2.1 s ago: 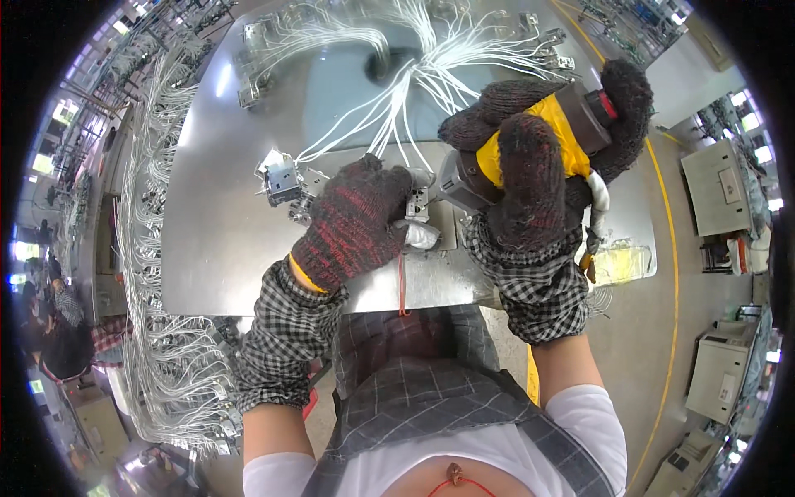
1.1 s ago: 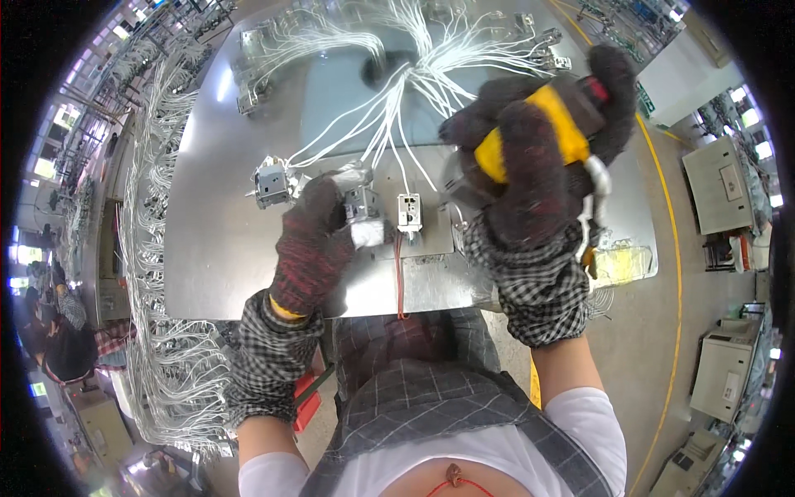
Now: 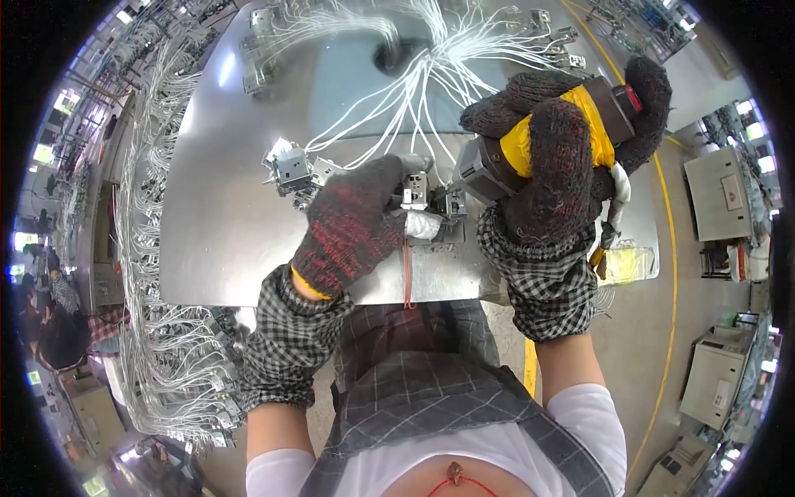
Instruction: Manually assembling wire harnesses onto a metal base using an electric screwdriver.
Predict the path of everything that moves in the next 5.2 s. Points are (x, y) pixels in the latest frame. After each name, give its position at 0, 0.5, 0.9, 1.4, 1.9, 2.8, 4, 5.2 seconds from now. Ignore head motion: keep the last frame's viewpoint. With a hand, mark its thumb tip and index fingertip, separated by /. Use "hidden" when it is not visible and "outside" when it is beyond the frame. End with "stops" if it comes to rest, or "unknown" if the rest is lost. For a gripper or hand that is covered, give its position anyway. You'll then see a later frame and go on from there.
yellow-taped electric screwdriver: (547, 139) (535, 158) (533, 148) (536, 149) (579, 141) (548, 143) (573, 144) (517, 157)
small metal switch with white wire: (292, 168) (292, 168) (290, 158) (367, 195) (395, 185) (431, 194) (454, 206) hidden
small metal switch with white wire: hidden hidden hidden hidden hidden hidden (412, 192) (447, 215)
left hand: (450, 229)/(423, 168) (415, 207)/(385, 144) (298, 162)/(287, 114) (391, 230)/(375, 179) (433, 222)/(408, 154) (443, 230)/(416, 173) (437, 212)/(421, 163) (357, 176)/(359, 126)
right hand: (565, 128)/(650, 75) (585, 158)/(541, 109) (549, 137)/(544, 77) (492, 143)/(570, 71) (634, 115)/(668, 87) (555, 114)/(611, 84) (621, 127)/(676, 76) (497, 163)/(523, 82)

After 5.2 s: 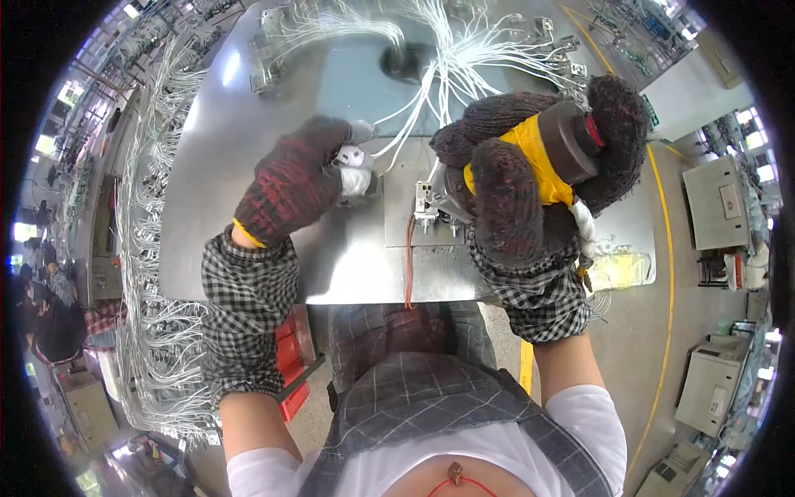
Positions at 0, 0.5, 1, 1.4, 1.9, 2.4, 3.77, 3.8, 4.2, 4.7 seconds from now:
yellow-taped electric screwdriver: (519, 159) (528, 164) (577, 141) (552, 151) (538, 158) (532, 155) (533, 158) (534, 154) (612, 150) (559, 146)
small metal switch with white wire: (352, 158) (378, 188) (417, 181) (428, 199) stops
small metal switch with white wire: hidden hidden hidden hidden hidden (339, 167) (378, 205) (374, 205) (451, 198) (407, 193)
left hand: (361, 176)/(364, 127) (391, 210)/(390, 155) (430, 205)/(429, 161) (430, 232)/(424, 173) (368, 220)/(365, 155) (339, 196)/(349, 158) (402, 240)/(381, 189) (404, 239)/(382, 184) (458, 234)/(452, 165) (424, 226)/(416, 170)
right hand: (500, 164)/(526, 88) (503, 149)/(589, 77) (601, 115)/(652, 75) (546, 146)/(628, 86) (532, 149)/(547, 81) (562, 173)/(601, 84) (534, 125)/(629, 81) (540, 121)/(633, 77) (643, 120)/(678, 101) (551, 117)/(630, 73)

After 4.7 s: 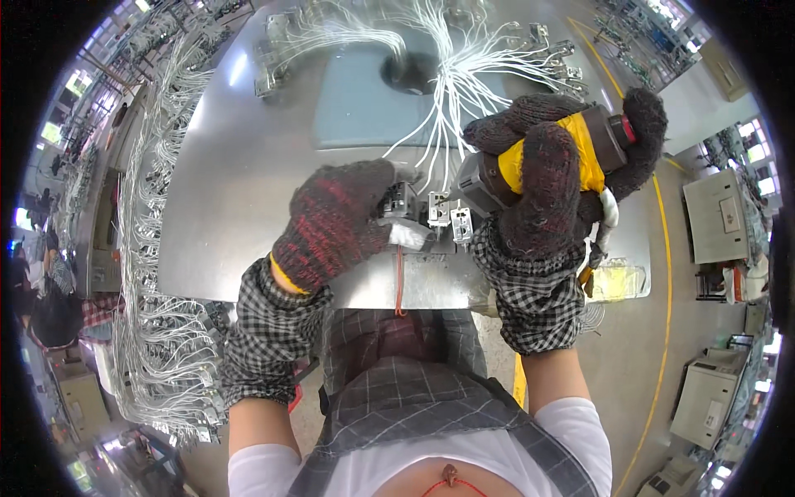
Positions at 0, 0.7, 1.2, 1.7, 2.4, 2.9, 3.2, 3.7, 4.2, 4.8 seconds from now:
yellow-taped electric screwdriver: (544, 158) (545, 160) (521, 161) (510, 174) (512, 168) (516, 164) (573, 154) (542, 158) (522, 168) (567, 156)
small metal switch with white wire: (400, 201) (417, 207) (423, 208) (419, 207) (419, 207) (419, 207) (419, 207) (419, 207) (419, 207) hidden
small metal switch with white wire: hidden hidden hidden hidden (365, 158) (377, 193) (425, 197) (416, 202) (445, 223) (445, 223)
small metal switch with white wire: hidden hidden hidden hidden hidden hidden hidden hidden (355, 205) (412, 202)
left hand: (416, 234)/(409, 179) (413, 226)/(418, 184) (428, 233)/(421, 189) (399, 216)/(396, 155) (377, 165)/(383, 134) (393, 216)/(383, 165) (428, 226)/(424, 170) (430, 242)/(421, 182) (373, 223)/(367, 166) (415, 231)/(402, 177)
right hand: (534, 129)/(620, 84) (538, 124)/(633, 90) (513, 128)/(616, 86) (460, 160)/(554, 95) (448, 169)/(520, 96) (472, 149)/(521, 88) (576, 131)/(630, 88) (540, 126)/(622, 88) (470, 146)/(537, 90) (584, 120)/(629, 90)

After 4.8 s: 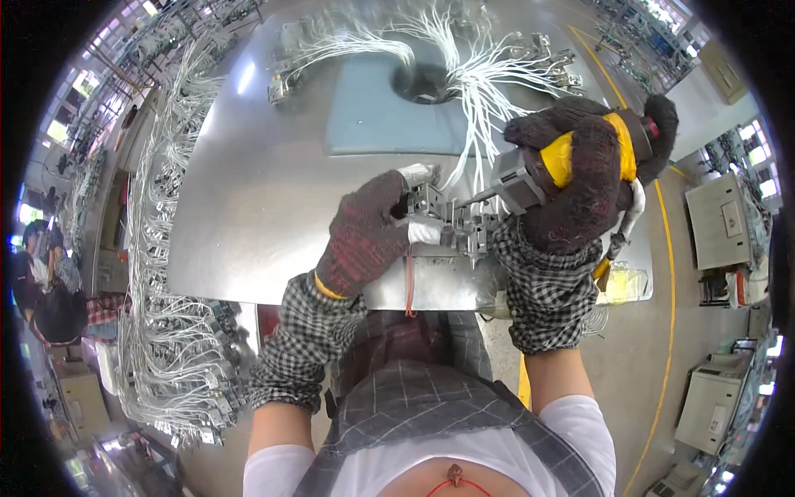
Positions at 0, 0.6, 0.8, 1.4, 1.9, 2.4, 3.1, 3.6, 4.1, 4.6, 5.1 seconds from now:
yellow-taped electric screwdriver: (569, 159) (526, 164) (519, 168) (534, 150) (663, 188) (686, 238) (661, 200) (653, 191) (643, 180) (632, 169) (558, 167)
bundle of white-wired metal parts: (472, 80) (472, 80) (472, 80) (472, 80) (476, 90) (530, 82) (94, 333) outside (162, 407) hidden hidden
left hand: (426, 234)/(413, 182) (440, 243)/(431, 188) (433, 246)/(425, 177) (421, 215)/(422, 163) (468, 112)/(469, 130) (545, 95)/(540, 86) unknown
right hand: (583, 125)/(625, 96) (497, 139)/(575, 88) (474, 153)/(514, 104) (531, 134)/(563, 84) (703, 189)/(712, 167) (722, 248)/(724, 223) (698, 198)/(692, 178) unknown

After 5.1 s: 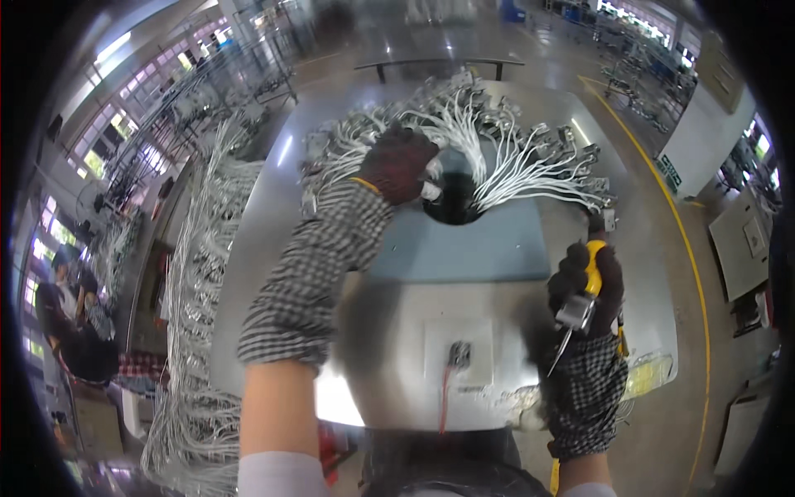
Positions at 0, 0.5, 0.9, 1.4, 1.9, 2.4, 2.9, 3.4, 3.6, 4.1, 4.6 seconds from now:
yellow-taped electric screwdriver: (586, 283) (575, 288) (566, 285) (555, 284) (561, 282) (588, 287) (640, 327) (583, 343) (561, 344) (551, 334) (551, 321)
bundle of white-wired metal parts: (360, 147) (336, 171) (324, 208) (399, 279) stops
small metal switch with white wire: hidden hidden hidden (409, 368) (424, 363) (440, 357) (457, 351) (463, 341) (464, 348) (505, 367) (505, 367)
left hand: (424, 185)/(434, 152) (429, 204)/(413, 187) (449, 194)/(433, 176) (365, 331)/(376, 296) (407, 373)/(419, 341) (408, 348)/(409, 336) (459, 367)/(454, 322) (471, 366)/(465, 320) (472, 366)/(467, 320) (441, 343)/(407, 277) (385, 281)/(391, 248)
right hand: (608, 249)/(593, 221) (597, 254)/(580, 221) (589, 249)/(573, 221) (576, 247)/(561, 215) (578, 247)/(566, 217) (610, 266)/(610, 215) (680, 311)/(716, 227) (597, 352)/(695, 267) (561, 341)/(659, 258) (538, 325)/(546, 269) (552, 323)/(543, 245)

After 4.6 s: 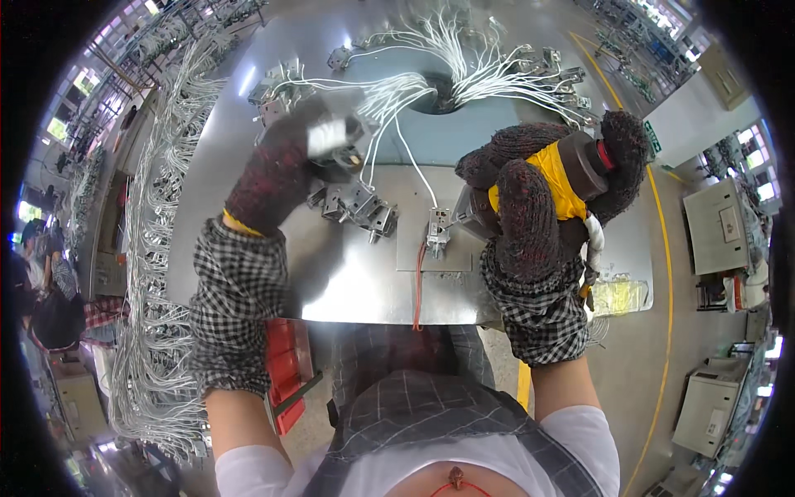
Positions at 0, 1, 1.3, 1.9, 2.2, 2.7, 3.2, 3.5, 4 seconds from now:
yellow-taped electric screwdriver: (538, 183) (577, 177) (560, 183) (540, 189) (538, 189) (601, 175) (598, 175) (579, 182) (542, 194)
small metal switch with white wire: (339, 155) (428, 214) (438, 222) (436, 225) (436, 225) (436, 225) (436, 225) (436, 225) hidden
small metal switch with white wire: hidden hidden hidden (394, 225) (406, 219) (431, 208) (431, 232) (433, 219) (438, 223)
left hand: (356, 141)/(364, 116) (443, 244)/(428, 196) (448, 251)/(436, 202) (380, 253)/(399, 203) (383, 245)/(393, 222) (425, 239)/(427, 194) (433, 259)/(439, 204) (454, 248)/(437, 200) (444, 262)/(428, 194)
right hand: (543, 174)/(527, 113) (599, 150)/(653, 116) (574, 160)/(645, 123) (552, 182)/(555, 135) (507, 179)/(534, 123) (617, 156)/(662, 124) (637, 159)/(640, 126) (619, 167)/(646, 131) (570, 178)/(559, 130)

